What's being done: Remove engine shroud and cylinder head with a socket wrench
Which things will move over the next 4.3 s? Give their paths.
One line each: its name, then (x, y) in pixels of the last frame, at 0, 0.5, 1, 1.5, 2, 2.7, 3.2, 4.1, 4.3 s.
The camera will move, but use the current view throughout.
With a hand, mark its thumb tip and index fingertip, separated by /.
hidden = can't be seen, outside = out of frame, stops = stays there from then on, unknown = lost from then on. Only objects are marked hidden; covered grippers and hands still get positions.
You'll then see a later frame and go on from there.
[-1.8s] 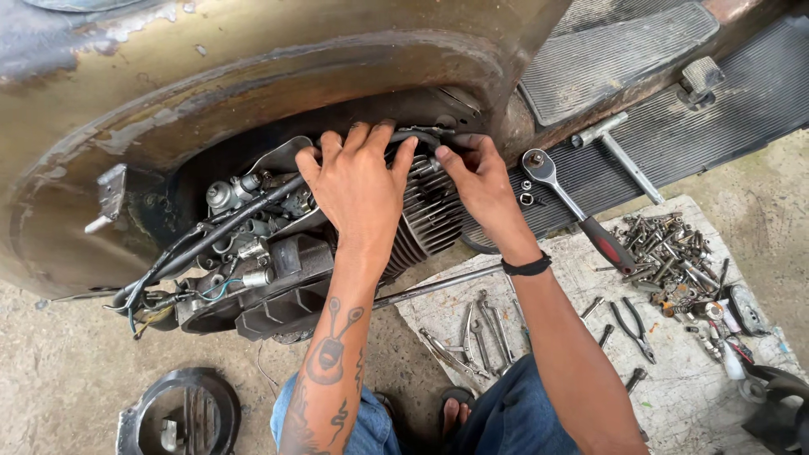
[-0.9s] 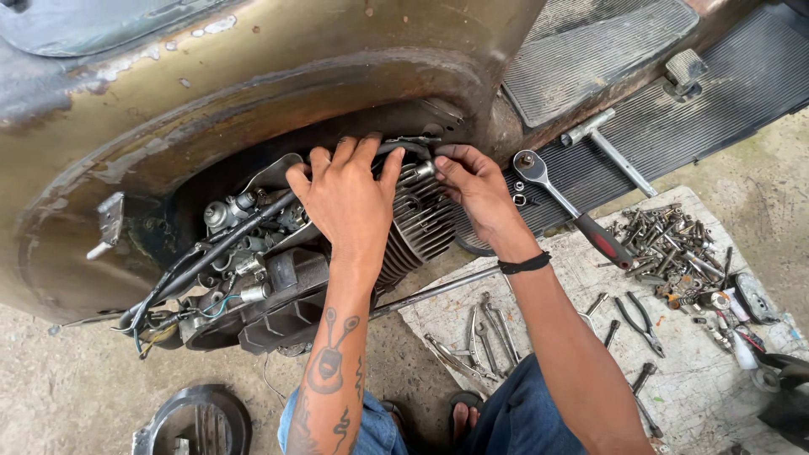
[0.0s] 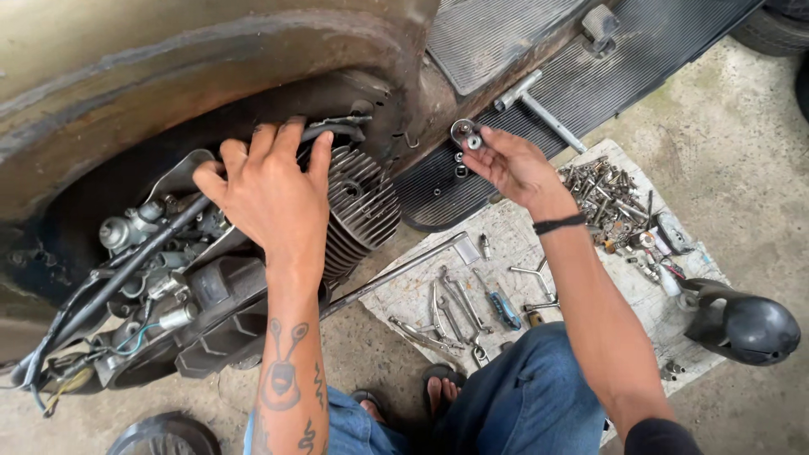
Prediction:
chrome socket: (474, 143) (482, 143) (491, 143) (499, 144) stops
black hose and cable bundle: (177, 221) (175, 225) (177, 224) (173, 217) (172, 223) (196, 214) (224, 205) (215, 212) (214, 210)
left hand: (326, 137)/(299, 126) (328, 133)/(296, 126) (328, 136)/(300, 126) (325, 145)/(299, 129) (336, 145)/(305, 124) (344, 138)/(315, 123) (353, 129)/(323, 121) stops
right hand: (485, 130)/(474, 133) (436, 163)/(443, 152) (494, 137)/(499, 131) (363, 185)/(389, 163) (346, 167)/(372, 164) (413, 202)/(409, 197) (405, 221)/(390, 221) (404, 216)/(390, 208) (405, 222)/(388, 216)

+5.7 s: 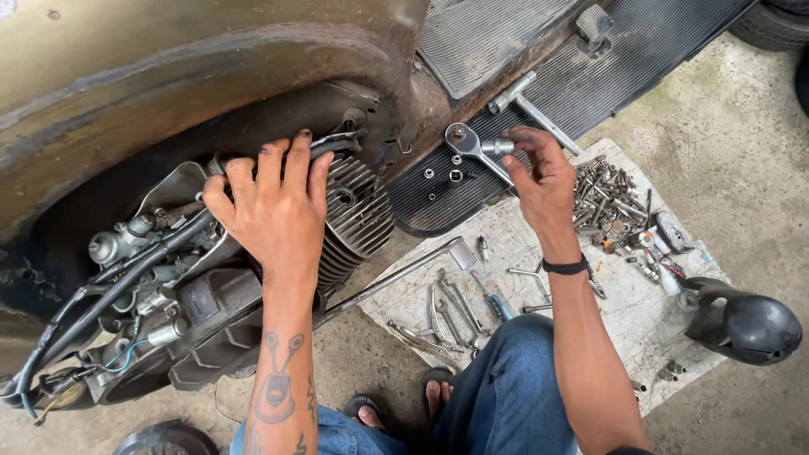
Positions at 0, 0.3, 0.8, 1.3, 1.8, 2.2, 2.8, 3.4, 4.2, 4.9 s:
chrome socket: (497, 147) (473, 162) (409, 207) (401, 208) (400, 207) (398, 207) (396, 204) stops
right hand: (504, 156)/(511, 137) (479, 174)/(480, 152) (416, 208)/(415, 202) (410, 212)/(408, 202) (403, 199)/(398, 209) (399, 196)/(405, 214) (399, 204)/(399, 207) (400, 195)/(404, 203) (398, 198)/(403, 208) (398, 201)/(397, 196)

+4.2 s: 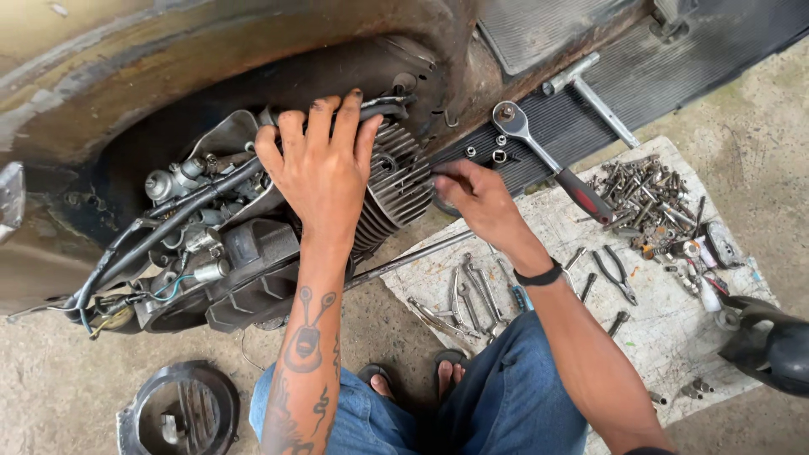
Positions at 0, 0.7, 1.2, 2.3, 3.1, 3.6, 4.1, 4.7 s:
chrome socket: (434, 182) (434, 178) (434, 181) hidden (437, 182) (435, 183) (440, 187) (550, 181)
black hose and cable bundle: (230, 186) (232, 181) (242, 171) stops
left hand: (381, 110)/(353, 95) (381, 117)/(355, 98) (403, 188)/(403, 158) stops
right hand: (438, 178)/(442, 189) (438, 180)/(437, 176) (443, 172)/(444, 176) (439, 177)/(436, 181) (443, 181)/(439, 168) (443, 169)/(442, 178) (445, 172)/(439, 172) (552, 144)/(530, 157)

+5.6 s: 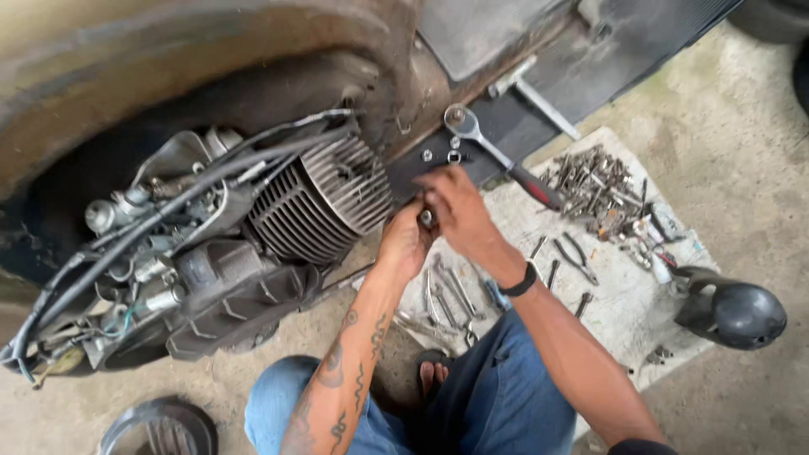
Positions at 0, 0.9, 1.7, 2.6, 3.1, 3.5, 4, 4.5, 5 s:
chrome socket: (427, 217) hidden hidden (482, 201) (470, 280) (466, 272) (474, 278) (474, 171) (467, 171)
left hand: (421, 191)/(429, 191) (430, 193)/(423, 179) (431, 171)/(420, 162) (478, 204)/(480, 186) (487, 276)/(486, 278) (437, 316)/(434, 315) (450, 311)/(446, 311) (455, 234)/(461, 235) (451, 250)/(454, 244)
right hand: (432, 196)/(414, 181) (457, 138)/(460, 125) (460, 153)/(456, 146) (489, 198)/(491, 199) (476, 274)/(474, 283) (458, 273)/(467, 276) (472, 267)/(473, 277) (460, 183)/(470, 160) (464, 182)/(483, 154)

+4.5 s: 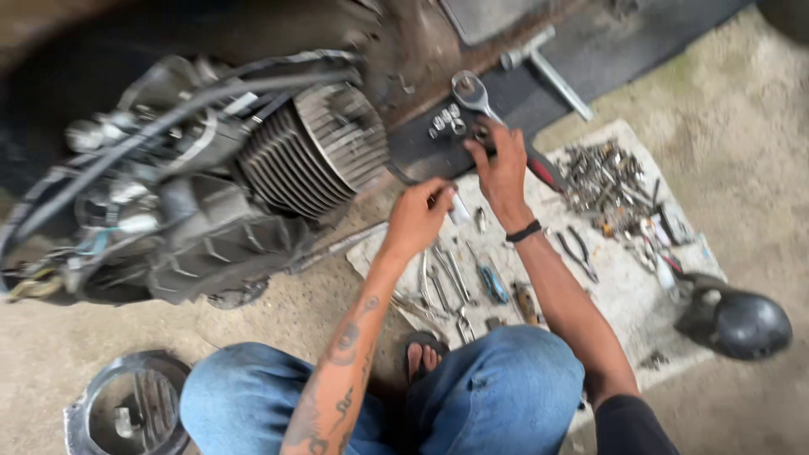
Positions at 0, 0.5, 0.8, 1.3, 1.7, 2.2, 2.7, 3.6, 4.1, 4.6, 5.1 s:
finned cylinder head: (344, 133) (344, 133) (359, 135) (357, 136) (355, 140) (360, 126) (363, 130) (375, 122) (388, 122) (381, 125) (373, 120)
black hose and cable bundle: (171, 120) (171, 120) (171, 120) (171, 120) (171, 120) (171, 120) (171, 120) (171, 120) (171, 120) (185, 130) (191, 132)
left hand: (455, 194)/(461, 198) (448, 201)/(451, 197) (349, 135)/(352, 125) (332, 128)/(340, 116) (374, 179)/(312, 94) (359, 156)/(305, 87) (376, 179)/(308, 94) (382, 176)/(313, 85) (378, 162)/(315, 73) (312, 79)/(317, 72) (315, 70)/(299, 47)
right hand: (465, 146)/(478, 122) (470, 145)/(492, 116) (376, 92)/(361, 108) (364, 86)/(358, 104) (352, 111)/(355, 109) (368, 104)/(370, 103) (369, 109)/(373, 105) (368, 86)/(382, 91) (374, 95)/(376, 97) (372, 91)/(381, 93) (355, 91)/(383, 92)

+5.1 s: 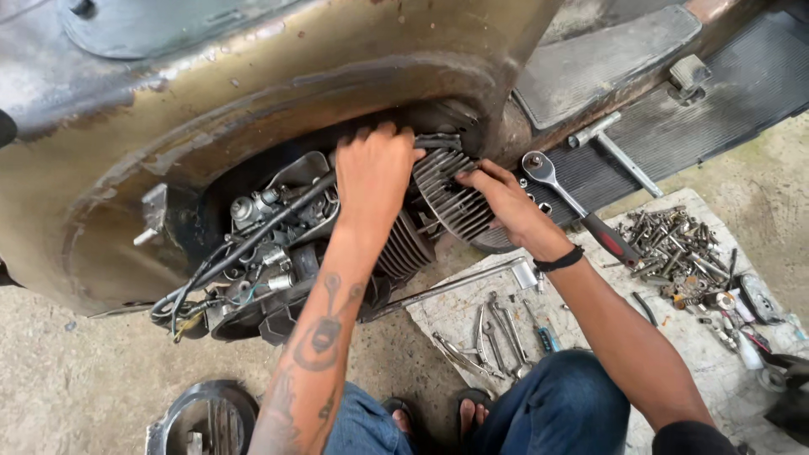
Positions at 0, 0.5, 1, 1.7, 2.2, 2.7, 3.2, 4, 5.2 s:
finned cylinder head: (453, 193) (452, 192) (457, 192) (538, 241) (518, 290) (515, 280) (482, 282) (510, 313) (468, 303)
left hand: (411, 155)/(402, 138) (420, 135)/(403, 134) (397, 148)/(411, 127) (427, 179)/(436, 147) (463, 257)/(532, 255) (548, 310)/(485, 228) (504, 306)/(477, 237) (533, 376)/(519, 266) (411, 298)/(461, 256)
right hand: (447, 175)/(464, 170) (452, 169)/(460, 166) (457, 178)/(459, 178) (552, 225)/(561, 217) (538, 269)/(544, 251) (561, 272)/(513, 256) (524, 284)/(493, 280) (528, 278)/(492, 268) (523, 275)/(510, 281)

